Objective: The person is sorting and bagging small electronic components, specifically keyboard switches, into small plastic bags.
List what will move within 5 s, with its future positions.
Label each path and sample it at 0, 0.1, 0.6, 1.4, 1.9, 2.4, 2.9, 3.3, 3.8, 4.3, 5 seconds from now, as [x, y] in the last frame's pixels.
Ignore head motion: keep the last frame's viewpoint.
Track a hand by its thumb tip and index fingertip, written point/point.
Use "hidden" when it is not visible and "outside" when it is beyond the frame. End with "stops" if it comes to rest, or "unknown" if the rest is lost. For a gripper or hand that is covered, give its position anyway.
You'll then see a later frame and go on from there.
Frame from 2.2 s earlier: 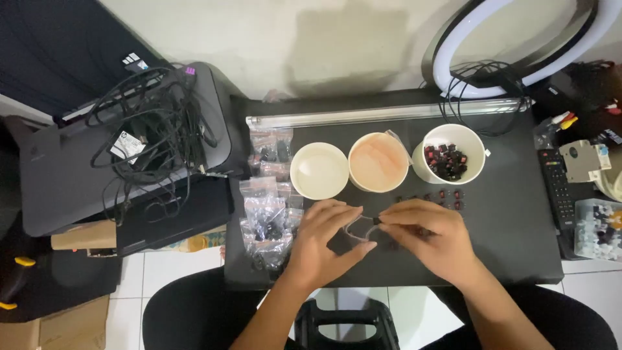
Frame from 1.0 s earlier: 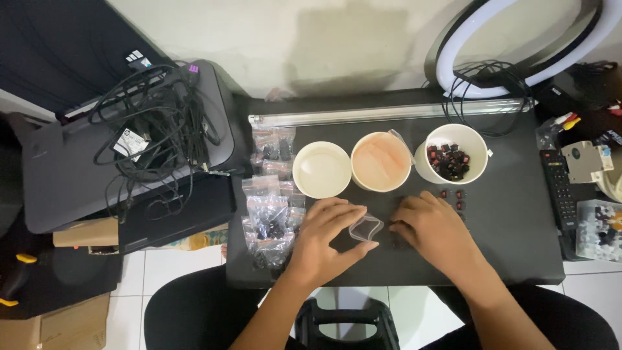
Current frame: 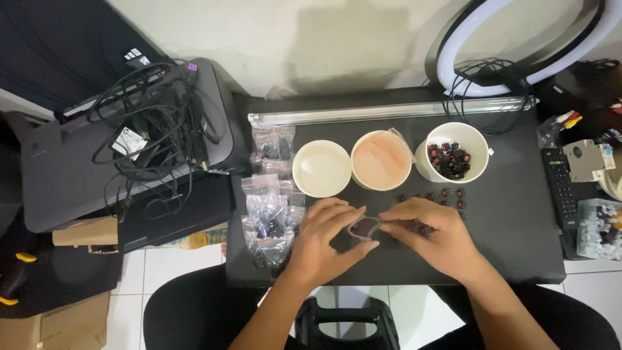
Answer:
black and red keyboard switch: [394, 232] [394, 232] [393, 232] [390, 216] [376, 218] hidden hidden hidden hidden hidden hidden
black and red keyboard switch: [395, 244] [395, 244] [395, 244] [395, 244] [395, 244] [397, 245] [394, 202] [376, 222] hidden hidden hidden
black and red keyboard switch: [401, 197] [401, 197] [401, 197] [401, 197] [401, 197] [401, 197] [401, 197] [401, 197] [401, 197] [403, 198] [385, 266]
right hand: [386, 226]/[379, 215] [387, 224]/[380, 213] [393, 240]/[396, 233] [394, 225]/[393, 209] [387, 227]/[383, 207] [398, 253]/[399, 247] [402, 213]/[396, 203] [388, 236]/[383, 220] [448, 190]/[445, 181] [405, 204]/[412, 209] [388, 273]/[388, 275]

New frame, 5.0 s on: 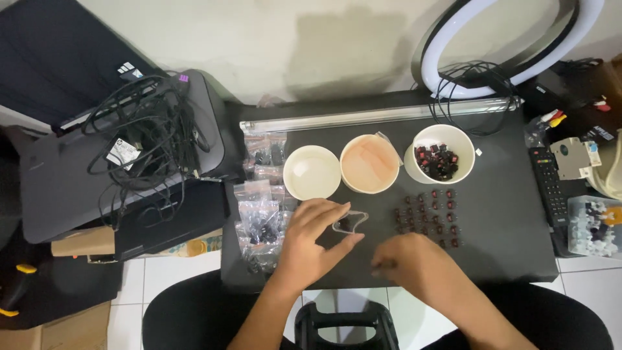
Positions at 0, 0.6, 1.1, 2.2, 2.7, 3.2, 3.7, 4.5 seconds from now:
black and red keyboard switch: [377, 267] [406, 204] [367, 224] hidden hidden hidden hidden hidden
black and red keyboard switch: [397, 212] [397, 212] hidden [393, 214] [393, 204] [369, 225] hidden hidden
black and red keyboard switch: [398, 221] [398, 221] [398, 221] [398, 221] [398, 221] [398, 221] [398, 221] [383, 211]
left hand: [359, 236]/[349, 208] [365, 240]/[355, 211] [367, 242]/[357, 212] [364, 243]/[358, 213] stops
right hand: [380, 273]/[380, 276] [421, 215]/[415, 212] [386, 235]/[374, 227] [397, 222]/[396, 214] [399, 210]/[393, 199] [378, 229]/[372, 219] [404, 226]/[404, 219] [389, 218]/[383, 207]

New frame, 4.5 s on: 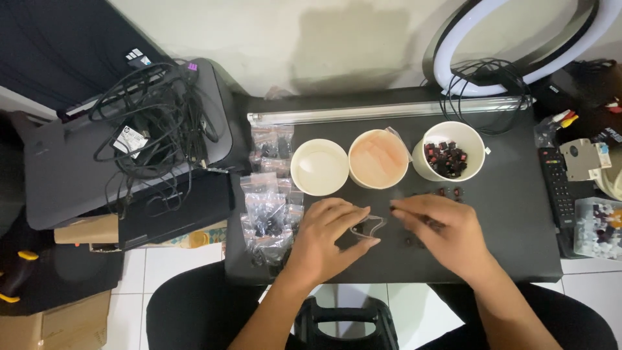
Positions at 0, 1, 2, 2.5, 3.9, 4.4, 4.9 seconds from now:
black and red keyboard switch: hidden [410, 229] [373, 224] hidden hidden hidden hidden
black and red keyboard switch: [408, 241] [408, 241] [409, 241] [410, 241] [377, 222] hidden hidden
left hand: [374, 240]/[370, 211] [375, 239]/[370, 211] [374, 239]/[371, 212] [375, 238]/[369, 209] [373, 239]/[366, 199] [377, 240]/[368, 202] [366, 221]/[363, 216]
right hand: [398, 214]/[392, 203] [415, 235]/[416, 226] [385, 230]/[378, 219] [417, 244]/[414, 239] [385, 229]/[380, 214] [385, 225]/[379, 215] [386, 219]/[381, 215]

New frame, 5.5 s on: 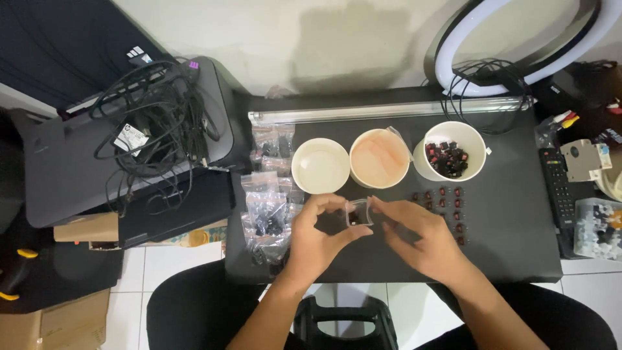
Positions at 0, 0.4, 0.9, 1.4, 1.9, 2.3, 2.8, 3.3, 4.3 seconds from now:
small clear zip bag: [359, 214] [361, 220] [377, 216] [368, 222] [369, 223] [374, 223] [365, 224] [369, 221] [360, 206]
left hand: [370, 230]/[346, 202] [374, 242]/[353, 208] [359, 219]/[359, 210] [371, 225]/[367, 212] [368, 223]/[368, 219] [364, 220]/[365, 216] [364, 220]/[364, 219] [364, 220]/[363, 216] [368, 229]/[355, 204]
right hand: [379, 225]/[370, 202] [375, 231]/[372, 218] [393, 211]/[396, 218] [387, 221]/[381, 217] [382, 224]/[378, 221] [384, 220]/[381, 218] [375, 226]/[371, 220] [380, 223]/[377, 219] [377, 229]/[369, 217]

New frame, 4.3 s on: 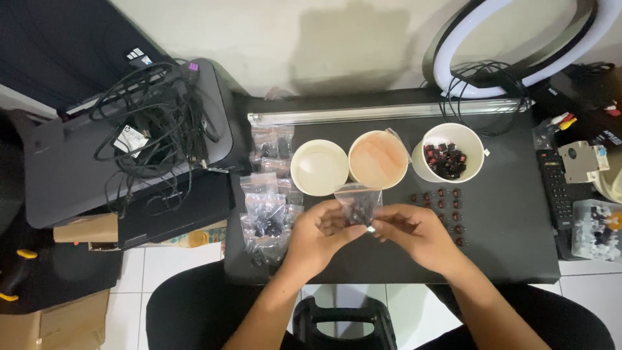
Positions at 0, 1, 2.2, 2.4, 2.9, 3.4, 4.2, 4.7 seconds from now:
small clear zip bag: [359, 206] [362, 213] [275, 230] [275, 226] [273, 218] [278, 232] stops
small clear zip bag: [398, 139] [398, 139] [398, 139] [398, 139] [398, 139] [398, 139] [400, 146] [378, 214]
left hand: [367, 230]/[353, 205] [365, 224]/[353, 215] [253, 238]/[247, 226] [250, 238]/[245, 227] [274, 225]/[256, 218] [352, 226]/[347, 225] [366, 229]/[359, 228] [377, 232]/[360, 202]
right hand: [376, 229]/[368, 218] [373, 223]/[365, 214] [281, 248]/[283, 225] [280, 244]/[286, 225] [294, 236]/[300, 218] [356, 216]/[354, 208] [412, 161]/[411, 163] [408, 219]/[405, 222]

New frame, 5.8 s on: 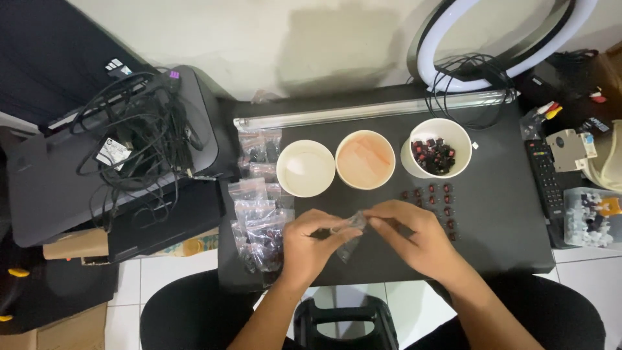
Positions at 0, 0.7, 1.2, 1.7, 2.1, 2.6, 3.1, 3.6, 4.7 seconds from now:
small clear zip bag: [350, 234] [352, 227] [360, 219] [353, 235] [357, 227] [349, 232] [358, 227] stops
black and red keyboard switch: [404, 193] [404, 193] [404, 193] [404, 193] [404, 193] [404, 193] [404, 193] [404, 193] [374, 224]
left hand: [358, 228]/[351, 220] [361, 234]/[349, 225] [353, 221]/[353, 213] [362, 235]/[345, 229] [356, 224]/[354, 216] [369, 236]/[353, 205] [374, 252]/[356, 200] [371, 249]/[356, 214] [373, 249]/[359, 212]
right hand: [371, 218]/[362, 213] [360, 225]/[359, 211] [366, 221]/[359, 211] [363, 224]/[361, 219] [370, 219]/[362, 216] [361, 232]/[357, 221] [372, 233]/[366, 217] [421, 200]/[419, 194] [381, 221]/[373, 216]

